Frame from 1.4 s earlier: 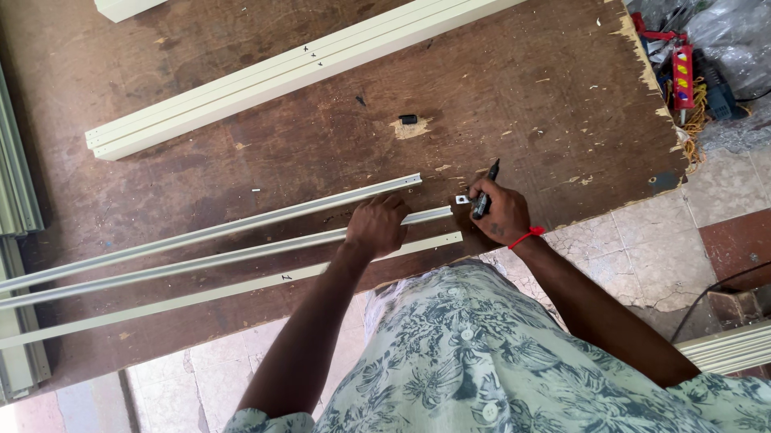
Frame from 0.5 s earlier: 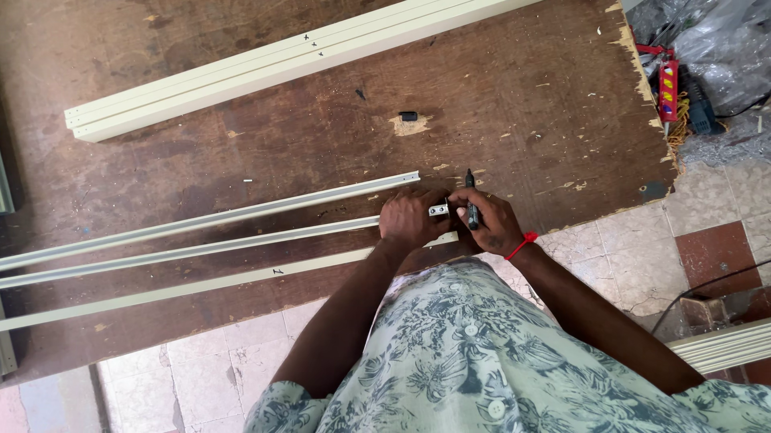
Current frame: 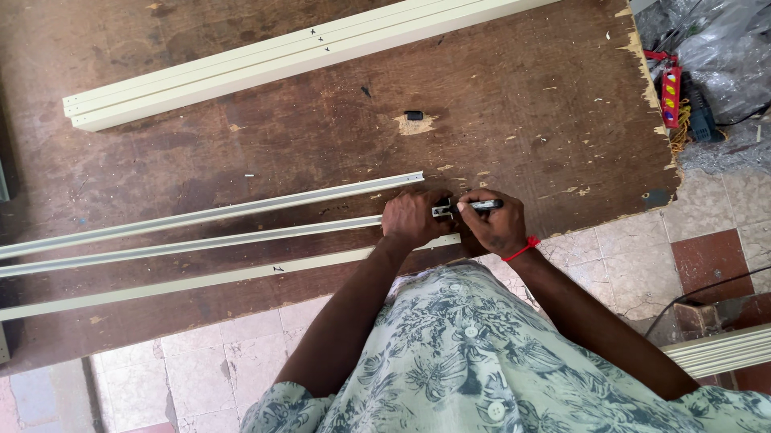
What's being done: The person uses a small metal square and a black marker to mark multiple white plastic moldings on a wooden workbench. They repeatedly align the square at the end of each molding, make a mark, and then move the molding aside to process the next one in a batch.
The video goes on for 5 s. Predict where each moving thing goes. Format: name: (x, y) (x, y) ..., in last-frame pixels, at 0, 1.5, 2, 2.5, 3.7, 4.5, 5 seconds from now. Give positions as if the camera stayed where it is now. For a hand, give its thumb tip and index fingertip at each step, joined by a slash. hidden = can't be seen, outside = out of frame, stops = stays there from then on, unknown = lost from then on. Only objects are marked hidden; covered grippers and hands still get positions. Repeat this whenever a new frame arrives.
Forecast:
black marker: (479, 206) (518, 189) (496, 206) (477, 209) (468, 220) (466, 213) (551, 171)
small metal T-shaped square: (442, 210) (490, 198) (471, 210) (455, 219) (441, 220) (440, 221) (524, 185)
white plastic molding strip: (223, 242) (218, 220) (218, 220) (218, 220) (218, 220) (218, 220) (208, 228)
white plastic molding strip: (229, 277) (229, 277) (224, 269) (230, 255) (226, 256) (223, 256) (212, 238)
left hand: (454, 226)/(446, 196) (419, 230)/(417, 209) (418, 246)/(422, 211) (417, 231)/(425, 211) (452, 232)/(449, 204) (443, 234)/(443, 204) (396, 208)/(383, 172)
right hand: (461, 204)/(464, 201) (498, 207)/(505, 192) (482, 215)/(487, 202) (469, 227)/(469, 210) (455, 224)/(459, 214) (462, 230)/(459, 213) (519, 178)/(532, 162)

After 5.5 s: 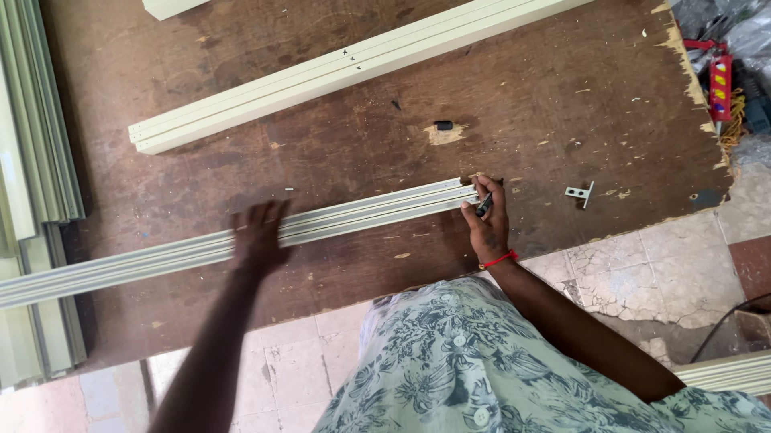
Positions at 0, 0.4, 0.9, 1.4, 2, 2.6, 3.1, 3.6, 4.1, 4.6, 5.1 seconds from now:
black marker: (487, 202) (501, 190) (484, 191) (456, 192) (447, 191) (448, 183) (592, 166) (583, 173) (517, 207) (543, 216) (515, 221)
small metal T-shaped square: (581, 192) (581, 192) (581, 192) (581, 192) hidden hidden (567, 195) (566, 201) (490, 228) stops
white plastic molding strip: (235, 235) (217, 252) (250, 258) outside (179, 299) (203, 275) (221, 222) (277, 217) stops
white plastic molding strip: (237, 243) (223, 260) (265, 259) outside (208, 284) (235, 266) (242, 231) (278, 228) stops
white plastic molding strip: (240, 253) (232, 267) (281, 257) outside (229, 278) (249, 268) (252, 241) (280, 247) (279, 255) stops
left hand: (296, 248)/(290, 201) (248, 272)/(247, 236) (272, 262)/(266, 223) (17, 210)/outside (125, 317)/(143, 272) (209, 272)/(206, 268) (355, 226)/(349, 209) (439, 218)/(438, 211) (484, 236)/(474, 221) stops
right hand: (464, 203)/(479, 179) (483, 196)/(496, 171) (503, 174)/(506, 161) (427, 199)/(430, 172) (443, 233)/(427, 197) (445, 226)/(430, 189) (551, 182)/(559, 170) (561, 205)/(564, 192) (497, 237)/(498, 209) (520, 212)/(515, 209) (497, 222)/(503, 216)

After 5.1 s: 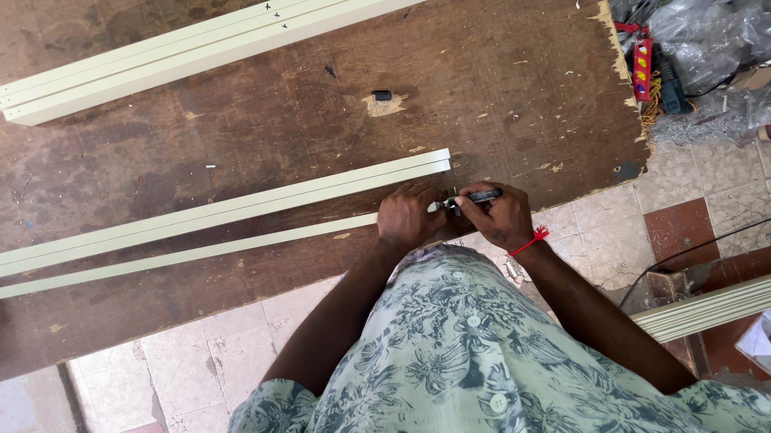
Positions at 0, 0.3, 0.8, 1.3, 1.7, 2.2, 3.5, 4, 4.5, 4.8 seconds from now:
black marker: (477, 197) (479, 191) (477, 197) (485, 190) (495, 175) (492, 183) (478, 199) (468, 197) (456, 198) (465, 189)
small metal T-shaped square: (447, 203) (445, 203) (439, 204) (447, 202) (472, 178) (473, 185) (436, 202) (432, 201) (428, 203) (436, 199)
white plastic molding strip: (227, 210) (227, 210) (227, 210) (227, 210) (227, 210) (227, 244) (220, 242) stops
white plastic molding strip: (227, 248) (226, 249) (224, 250) (222, 250) (226, 259) (218, 268) stops
left hand: (443, 213)/(438, 200) (444, 212)/(437, 200) (442, 211)/(435, 200) (444, 213)/(439, 190) (445, 226)/(442, 206) (435, 207)/(434, 185) (436, 206)/(433, 194) stops
right hand: (460, 198)/(465, 192) (457, 194)/(466, 190) (461, 206)/(457, 194) (462, 190)/(467, 178) (474, 189)/(479, 170) (470, 197)/(478, 177) (457, 199)/(460, 193) (448, 201)/(453, 192) (440, 204)/(443, 193) (455, 193)/(453, 179)

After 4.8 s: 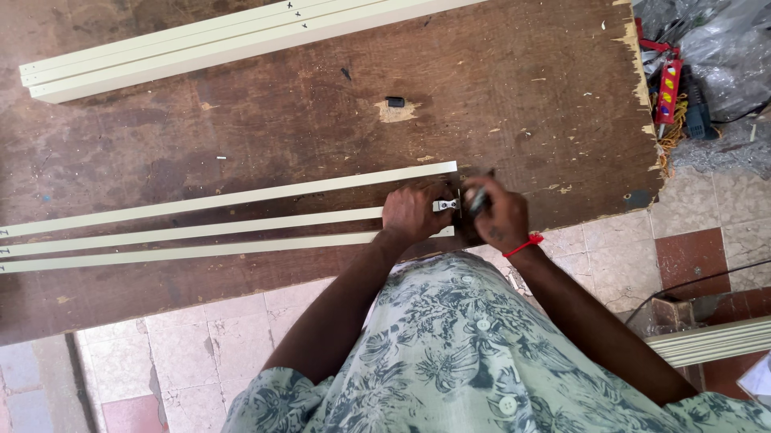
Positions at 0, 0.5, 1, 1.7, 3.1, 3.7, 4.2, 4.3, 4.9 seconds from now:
black marker: (478, 196) (506, 189) (468, 194) (483, 197) (489, 193) (473, 192) (498, 188) (499, 190) (470, 195)
small metal T-shaped square: (448, 204) (482, 188) (447, 196) (449, 196) (467, 191) (452, 192) (450, 191) stops
white plastic molding strip: (229, 198) (226, 210) (226, 221) (225, 220) (229, 207) stops
white plastic molding strip: (229, 229) (231, 246) stops
left hand: (448, 214)/(445, 196) (430, 184)/(432, 162) (453, 203)/(448, 187) (449, 204)/(447, 190) (421, 203)/(427, 182) (419, 200)/(424, 184) (460, 206)/(457, 176) (459, 209)/(455, 178) (451, 205)/(449, 186)
right hand: (468, 199)/(467, 186) (488, 195)/(497, 182) (457, 202)/(460, 183) (467, 196)/(471, 186) (478, 198)/(482, 184) (467, 200)/(464, 188) (480, 186)/(478, 175) (478, 187)/(477, 180) (463, 200)/(460, 189)

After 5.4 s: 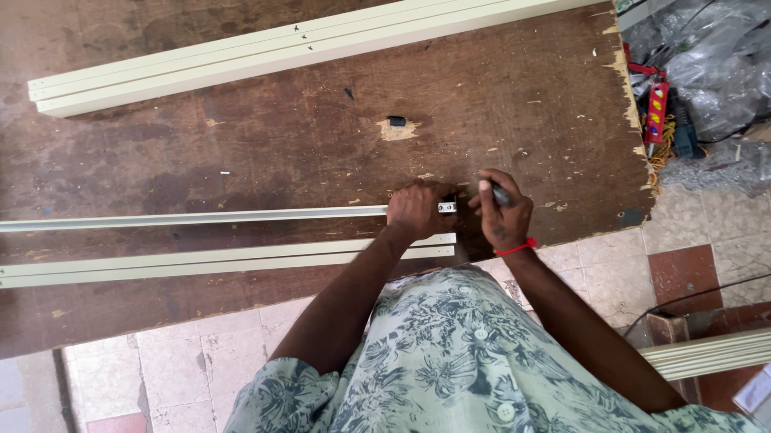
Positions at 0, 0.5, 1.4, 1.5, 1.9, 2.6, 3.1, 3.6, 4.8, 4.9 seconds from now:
black marker: (498, 192) (523, 197) (477, 209) (474, 210) (474, 212) (485, 216) (462, 218) (482, 210) (482, 215) (476, 216)
small metal T-shaped square: (448, 207) (500, 196) (457, 213) (454, 213) (441, 214) (443, 215) (439, 217) (444, 216) (461, 221) (457, 221)
white plastic molding strip: (227, 218) (225, 203) (227, 193) stops
white plastic molding strip: (228, 255) (228, 255) (231, 227) (230, 227) (227, 229) (228, 227) (228, 227) (225, 227) (224, 203) (224, 203)
white plastic molding strip: (229, 267) (229, 267) (229, 267) (229, 267) (229, 267) (229, 267) (229, 267) (229, 267) (232, 234) (231, 234)
left hand: (453, 220)/(447, 192) (426, 213)/(427, 198) (411, 222)/(415, 208) (410, 223)/(415, 209) (439, 231)/(435, 197) (452, 230)/(449, 200) (444, 224)/(448, 202) (446, 231)/(447, 199) (419, 231)/(421, 215) (420, 231)/(423, 213)
right hand: (467, 190)/(472, 182) (505, 206)/(512, 194) (465, 225)/(467, 209) (464, 229)/(463, 210) (464, 224)/(459, 210) (465, 212)/(466, 208) (454, 222)/(453, 209) (464, 207)/(465, 197) (469, 232)/(472, 215) (467, 235)/(468, 217)

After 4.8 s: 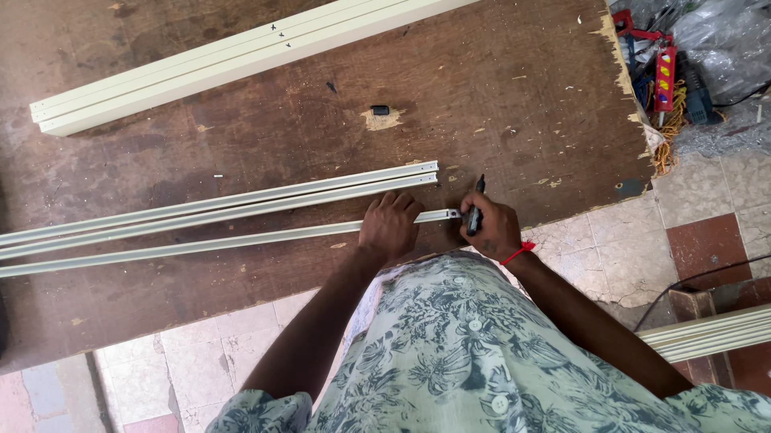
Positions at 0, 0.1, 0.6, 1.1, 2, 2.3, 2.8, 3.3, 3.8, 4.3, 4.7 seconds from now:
black marker: (476, 207) (470, 208) (482, 208) (458, 218) (464, 210) (446, 220) (477, 224) (478, 196) (430, 195) (496, 138) (514, 71)
small metal T-shaped square: (454, 214) (449, 215) (435, 215) (430, 217) (428, 218) (439, 217) (456, 216) (492, 215) (536, 213) stops
white plastic molding strip: (219, 201) (219, 201) (219, 201) (219, 201) (219, 201) (219, 201) (219, 201) (160, 260) (133, 260) (342, 210) (400, 125)
white plastic molding strip: (220, 213) (220, 213) (220, 213) (220, 213) (220, 213) (220, 213) (220, 213) (175, 263) (149, 262) (340, 193) (397, 118)
white plastic molding strip: (224, 243) (223, 243) (221, 242) (219, 245) (216, 244) (214, 244) (211, 240) (183, 271) (158, 266) (337, 181) (394, 109)
left hand: (414, 226)/(416, 211) (415, 227)/(417, 209) (447, 231)/(440, 198) (446, 227)/(442, 201) (446, 229)/(441, 202) (441, 226)/(438, 201) (425, 225)/(429, 199) (387, 229)/(376, 188) (215, 259)/(209, 212) (341, 214)/(350, 191) (344, 172)/(344, 116)
right hand: (465, 224)/(466, 208) (462, 228)/(461, 209) (465, 207)/(461, 197) (447, 221)/(450, 210) (439, 214)/(454, 211) (435, 222)/(438, 210) (471, 228)/(473, 210) (459, 204)/(464, 184) (425, 220)/(420, 196) (487, 146)/(476, 124) (515, 107)/(500, 72)

